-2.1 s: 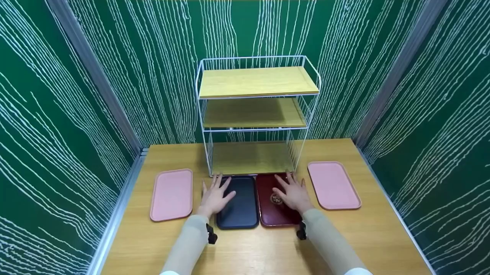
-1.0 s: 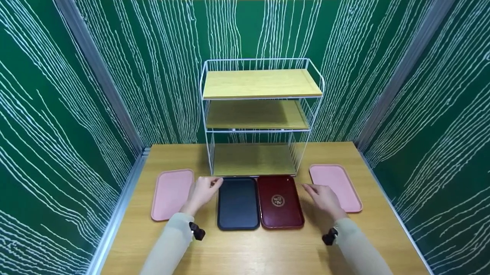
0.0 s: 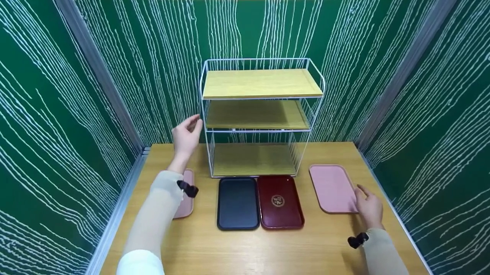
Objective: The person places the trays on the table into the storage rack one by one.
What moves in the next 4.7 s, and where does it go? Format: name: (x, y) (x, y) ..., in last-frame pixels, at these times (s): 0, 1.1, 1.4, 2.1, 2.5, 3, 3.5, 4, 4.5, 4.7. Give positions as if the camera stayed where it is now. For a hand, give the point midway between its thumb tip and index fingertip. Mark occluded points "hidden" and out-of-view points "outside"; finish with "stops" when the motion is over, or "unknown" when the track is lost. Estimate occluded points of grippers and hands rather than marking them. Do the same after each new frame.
left hand: (210, 116) (211, 99) stops
right hand: (368, 185) (369, 196) (371, 198) (370, 205) stops

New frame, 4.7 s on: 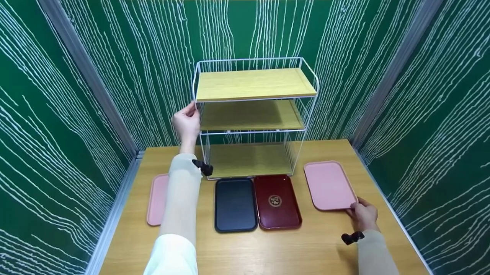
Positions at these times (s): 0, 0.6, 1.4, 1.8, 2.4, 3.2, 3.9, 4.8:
pink rectangular tray: (330, 186) (330, 185) (335, 183) (340, 174) (340, 154) (344, 137) (345, 124) (346, 114)
right hand: (364, 201) (365, 200) (369, 199) (372, 193) (370, 175) (374, 160) (376, 150) (374, 145)

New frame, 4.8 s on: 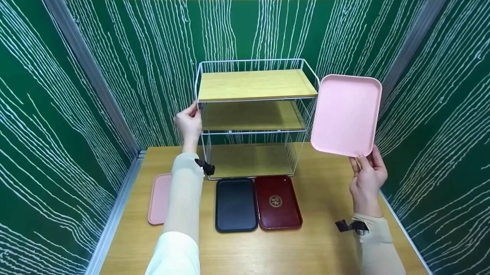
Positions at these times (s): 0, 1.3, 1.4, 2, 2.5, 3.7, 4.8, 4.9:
pink rectangular tray: (347, 115) (290, 101) (288, 100) (271, 92) (256, 91) (240, 90) (229, 90) (229, 90)
right hand: (374, 146) (326, 129) (324, 128) (307, 118) (293, 113) (275, 107) (263, 100) (263, 100)

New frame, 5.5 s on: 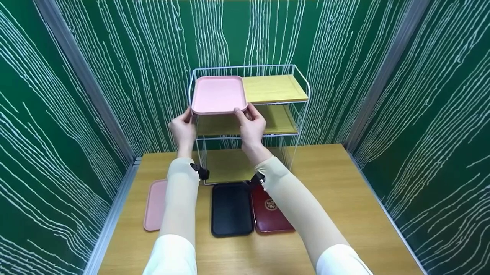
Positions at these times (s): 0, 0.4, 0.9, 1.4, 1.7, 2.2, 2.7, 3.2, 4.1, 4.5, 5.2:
right hand: (251, 103) (247, 103) (248, 101) (247, 101) (248, 101) (252, 108) (257, 121) (265, 136) (282, 174) (290, 190) (302, 199)

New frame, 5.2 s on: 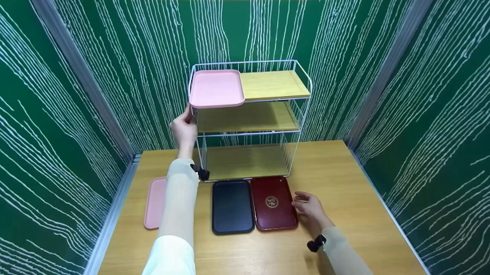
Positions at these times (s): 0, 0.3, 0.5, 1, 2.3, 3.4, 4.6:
dark red tray with gold emblem: (273, 202) (273, 202) (273, 202) (273, 202) (274, 203) (273, 198) (268, 181)
right hand: (303, 197) (304, 204) (304, 207) (303, 210) (304, 212) (306, 207) (301, 194)

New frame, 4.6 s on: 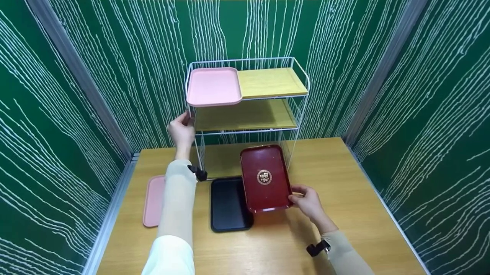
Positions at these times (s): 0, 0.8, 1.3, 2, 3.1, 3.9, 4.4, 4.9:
dark red tray with gold emblem: (266, 178) (261, 167) (259, 155) (251, 139) (232, 123) (229, 122) (228, 122) (224, 119)
right hand: (299, 191) (295, 181) (293, 170) (284, 154) (263, 132) (258, 131) (256, 134) (252, 130)

